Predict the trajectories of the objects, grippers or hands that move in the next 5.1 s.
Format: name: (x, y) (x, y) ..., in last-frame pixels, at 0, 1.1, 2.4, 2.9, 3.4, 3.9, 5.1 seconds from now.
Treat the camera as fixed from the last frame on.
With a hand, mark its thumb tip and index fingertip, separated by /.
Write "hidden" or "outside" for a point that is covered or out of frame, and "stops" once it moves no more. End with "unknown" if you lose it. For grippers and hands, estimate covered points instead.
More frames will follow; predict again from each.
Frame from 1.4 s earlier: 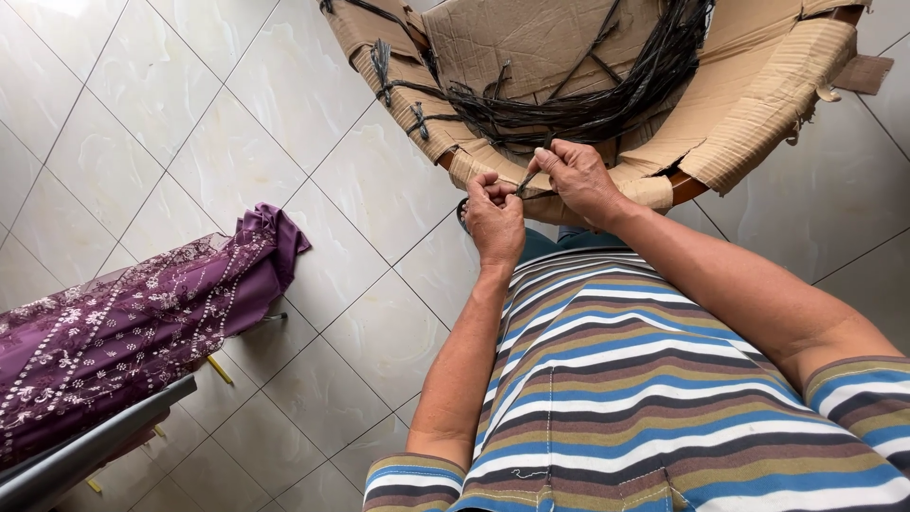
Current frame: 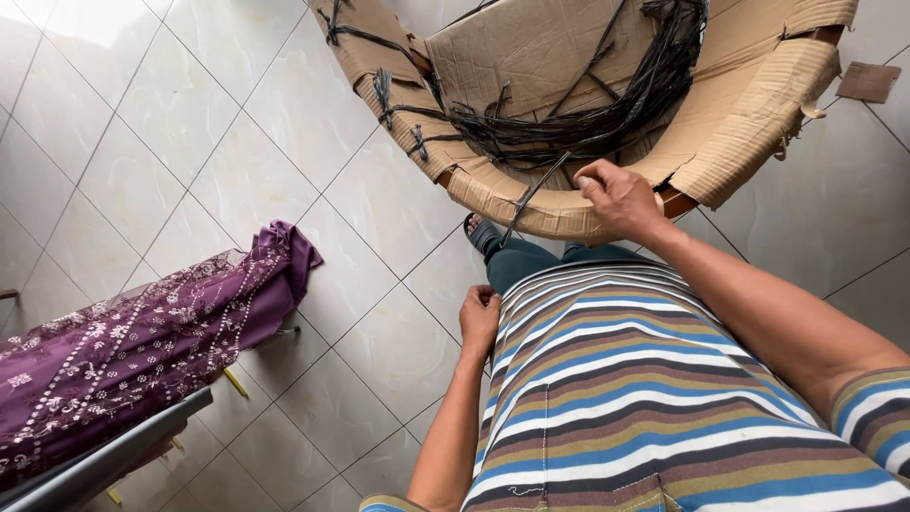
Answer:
left hand: (497, 295)/(492, 289) (483, 174)/(453, 186) (468, 169)/(456, 192) (467, 167)/(456, 191) (472, 167)/(454, 192) (471, 173)/(455, 187) (465, 168)/(451, 182)
right hand: (581, 182)/(578, 177) (587, 196)/(595, 197) (586, 193)/(593, 197) (591, 191)/(595, 194) (592, 191)/(594, 192) (588, 187)/(594, 192) (572, 132)/(566, 131)

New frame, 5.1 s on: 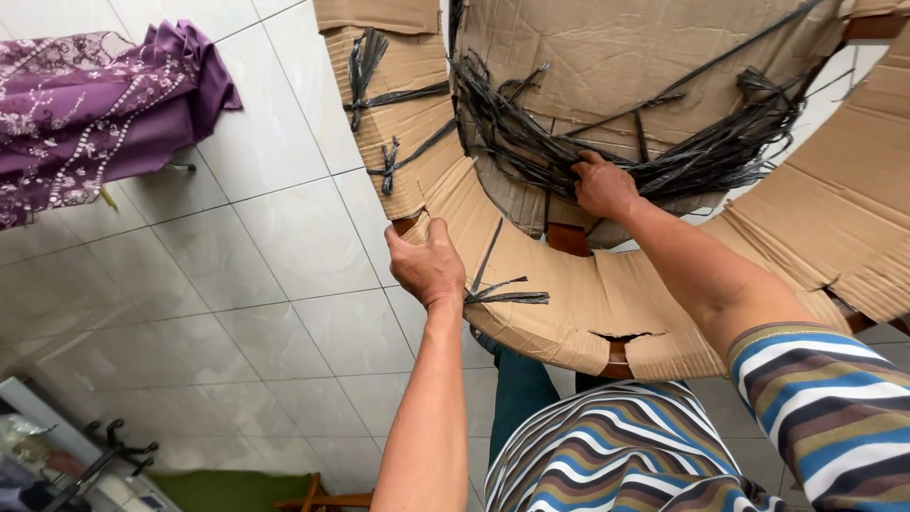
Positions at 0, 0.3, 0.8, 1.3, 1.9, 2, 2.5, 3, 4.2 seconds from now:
black plastic raffia strip: hidden (582, 166) (616, 183) (573, 294) (509, 347) (509, 345) (497, 375) (502, 379) (624, 486)
left hand: (437, 224)/(416, 225) (436, 225)/(416, 228) (439, 230)/(419, 227) (440, 282)/(415, 256) (424, 311)/(461, 307) (417, 314)/(452, 310) (461, 352)/(487, 344) (452, 348)/(474, 358) (458, 430)/(458, 436)
right hand: (578, 179)/(574, 167) (592, 171)/(584, 160) (643, 218)/(637, 195) (613, 353)/(605, 333) (594, 373)/(581, 362) (619, 363)/(603, 349) (610, 362)/(639, 316) (541, 394)/(535, 389) (540, 497)/(527, 502)

